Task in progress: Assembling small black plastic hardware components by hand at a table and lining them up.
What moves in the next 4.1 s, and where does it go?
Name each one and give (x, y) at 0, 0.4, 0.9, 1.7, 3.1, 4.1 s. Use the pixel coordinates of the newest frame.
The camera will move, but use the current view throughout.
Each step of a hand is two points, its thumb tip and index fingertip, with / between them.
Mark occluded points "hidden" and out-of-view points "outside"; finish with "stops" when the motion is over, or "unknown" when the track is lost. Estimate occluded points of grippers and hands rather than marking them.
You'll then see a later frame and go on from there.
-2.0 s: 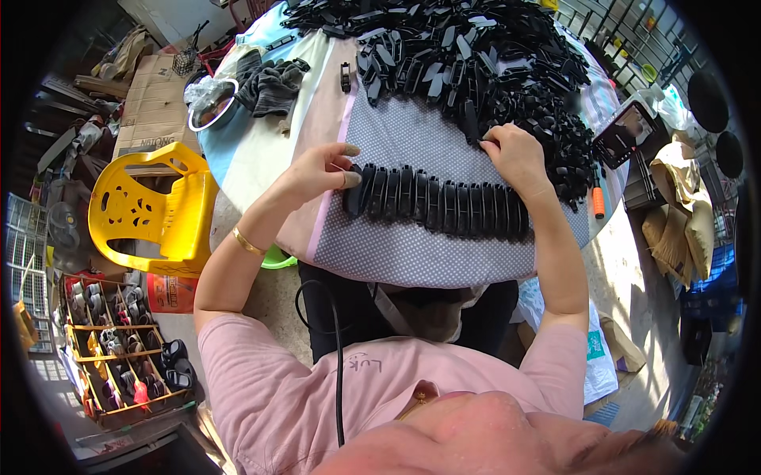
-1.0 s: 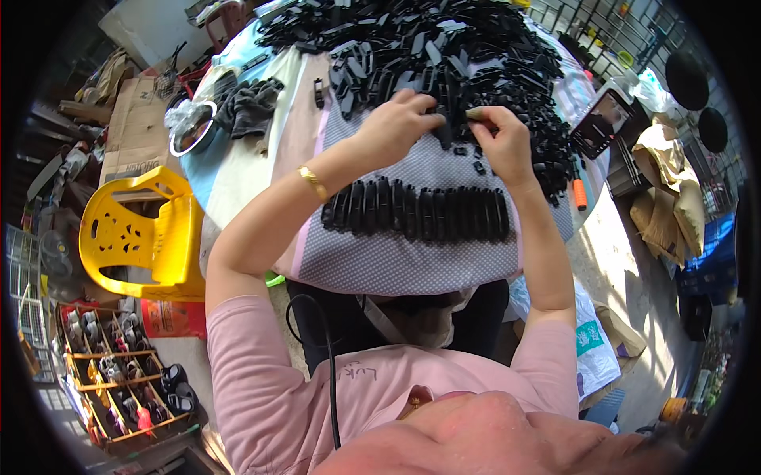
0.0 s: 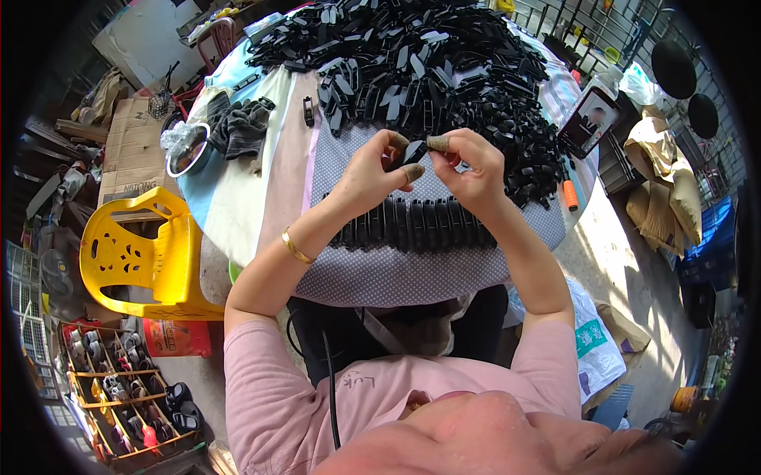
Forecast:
long black plastic clip: (410, 156) (414, 165) (417, 166) (392, 161) (314, 214) (314, 214)
left hand: (418, 167)/(408, 151) (410, 154)/(413, 144) (416, 163)/(421, 143) (387, 157)/(388, 131) (331, 122)/(327, 116) (406, 165)/(418, 154)

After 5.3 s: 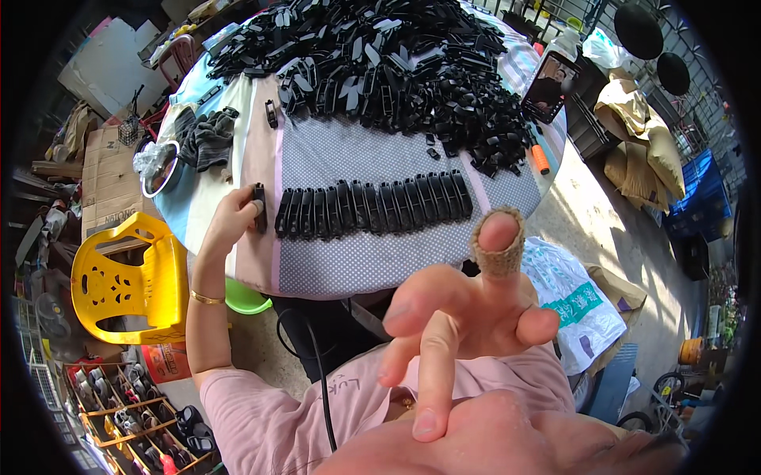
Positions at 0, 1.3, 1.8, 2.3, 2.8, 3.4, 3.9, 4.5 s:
long black plastic clip: (259, 208) (275, 209) (271, 216) stops
long black plastic clip: hidden hidden hidden (313, 112) (353, 145) (351, 157) (309, 152) (248, 219)
left hand: (253, 206)/(257, 207) (270, 208)/(272, 177) (322, 125)/(319, 103) (307, 122)/(310, 105) (351, 155)/(364, 132) (356, 170)/(361, 132) (317, 164)/(319, 135) (257, 222)/(264, 201)
right hand: (547, 313)/(475, 194) (414, 119)/(412, 110) (415, 128)/(420, 121) (403, 118)/(395, 111) (385, 120)/(379, 107) (372, 147)/(370, 140) (389, 124)/(386, 111) (407, 148)/(400, 143)

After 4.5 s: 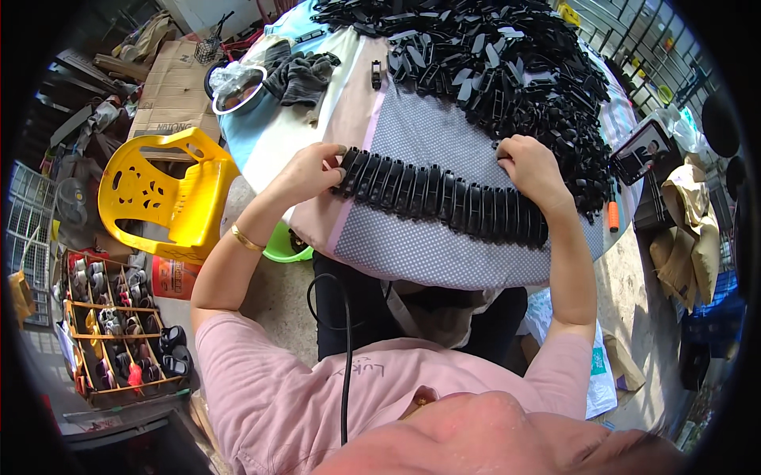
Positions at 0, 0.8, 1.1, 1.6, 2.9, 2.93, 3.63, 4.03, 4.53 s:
long black plastic clip: hidden (438, 78) (486, 147) (475, 154) (368, 105) (353, 118) (333, 164) stops
long black plastic clip: hidden hidden hidden hidden hidden hidden hidden (465, 92) (482, 145)
left hand: (333, 174)/(347, 156) (431, 90)/(424, 84) (484, 162)/(478, 137) (483, 167)/(490, 149) (373, 119)/(376, 101) (353, 119)/(356, 102) (374, 112)/(372, 102) (463, 96)/(446, 77) (473, 148)/(480, 139)
right hand: (505, 159)/(500, 152) (504, 132)/(504, 122) (496, 138)/(499, 127) (489, 146)/(492, 138) (518, 138)/(517, 127) (519, 142)/(518, 130) (506, 141)/(500, 126) (511, 133)/(509, 121) (494, 139)/(498, 130)

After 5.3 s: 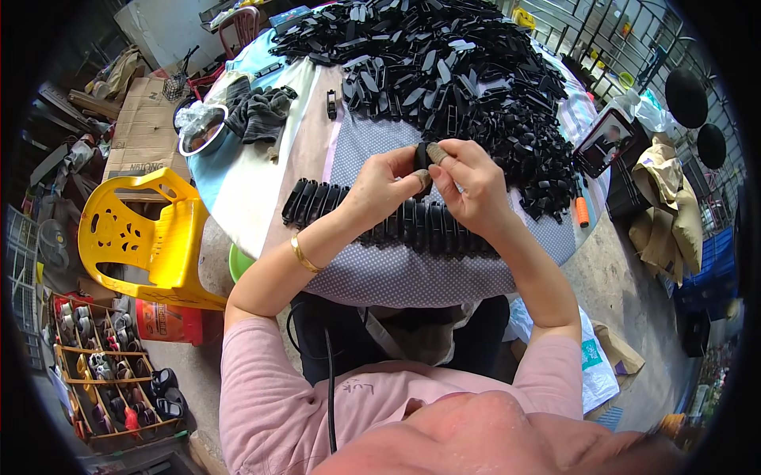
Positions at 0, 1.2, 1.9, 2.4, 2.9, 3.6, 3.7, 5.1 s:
long black plastic clip: (422, 169) (279, 197) stops
long black plastic clip: hidden hidden (419, 115) (423, 147) (428, 170) (446, 158) (463, 156) (518, 233)
left hand: (423, 176)/(431, 164) (279, 191)/(283, 184) (415, 123)/(404, 102) (426, 159)/(433, 131) (418, 148)/(432, 149) (422, 151)/(434, 145) (425, 156)/(435, 149) (439, 126)/(451, 118)
right hand: (434, 168)/(438, 157) (466, 156)/(469, 152) (463, 142)/(465, 133) (444, 152)/(441, 146) (447, 157)/(450, 147) (452, 180)/(457, 152) (468, 180)/(473, 151) (491, 131)/(486, 125)

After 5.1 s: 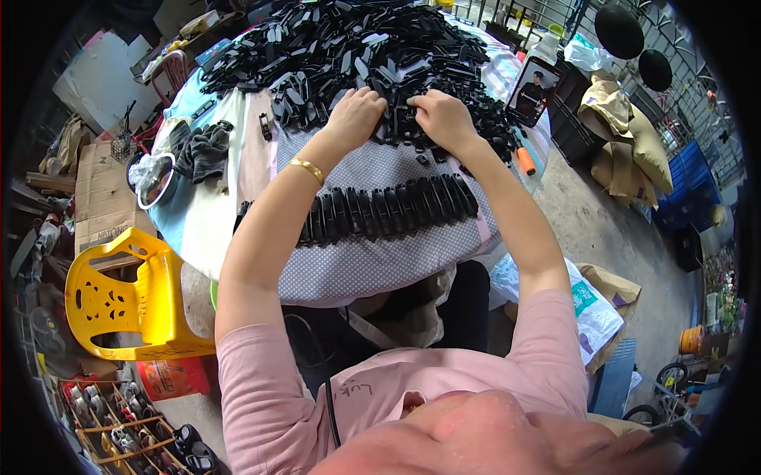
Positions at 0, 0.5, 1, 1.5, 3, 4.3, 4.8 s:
long black plastic clip: hidden (379, 140) (387, 161) (395, 168) (478, 195) hidden hidden
left hand: (368, 120)/(378, 110) (386, 149)/(381, 136) (379, 154)/(391, 138) (391, 163)/(399, 144) (395, 123)/(378, 119) (399, 157)/(417, 146) (411, 174)/(423, 150)
right hand: (417, 111)/(411, 107) (414, 137)/(407, 124) (410, 139)/(407, 129) (406, 155)/(409, 146) (477, 176)/(476, 172) (428, 149)/(432, 141) (424, 178)/(434, 164)

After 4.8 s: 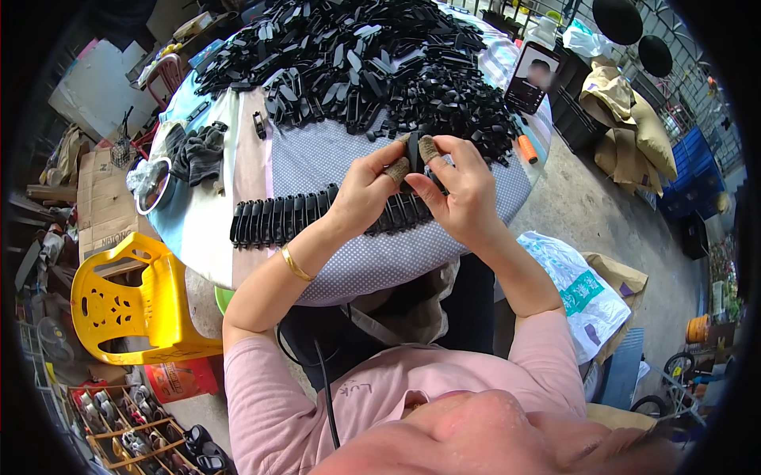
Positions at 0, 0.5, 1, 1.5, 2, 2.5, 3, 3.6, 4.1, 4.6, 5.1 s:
long black plastic clip: (414, 157) (499, 184) (491, 186) stops
long black plastic clip: hidden hidden (355, 99) (349, 109) (393, 155) (397, 163) (415, 159) (498, 183) stops
orange-handled screwdriver: (526, 147) (526, 147) (526, 147) (526, 147) (526, 147) (526, 147) (526, 147) (526, 147) (522, 142) (541, 170) (504, 150)
left hand: (405, 167)/(417, 142) (427, 153)/(434, 137) (357, 110)/(343, 103) (354, 118)/(346, 100) (383, 152)/(398, 139) (393, 165)/(404, 139) (414, 175)/(415, 144) (450, 169)/(459, 150) (456, 159)/(462, 146) (480, 102)/(475, 101) (544, 87)/(531, 88)
right hand: (419, 170)/(428, 156) (501, 191)/(502, 180) (486, 167)/(485, 160) (483, 151)/(485, 144) (420, 139)/(417, 125) (414, 153)/(412, 139) (418, 172)/(421, 158) (496, 176)/(501, 170) (513, 143)/(525, 135) (544, 160)/(529, 135) (508, 108)/(503, 112)

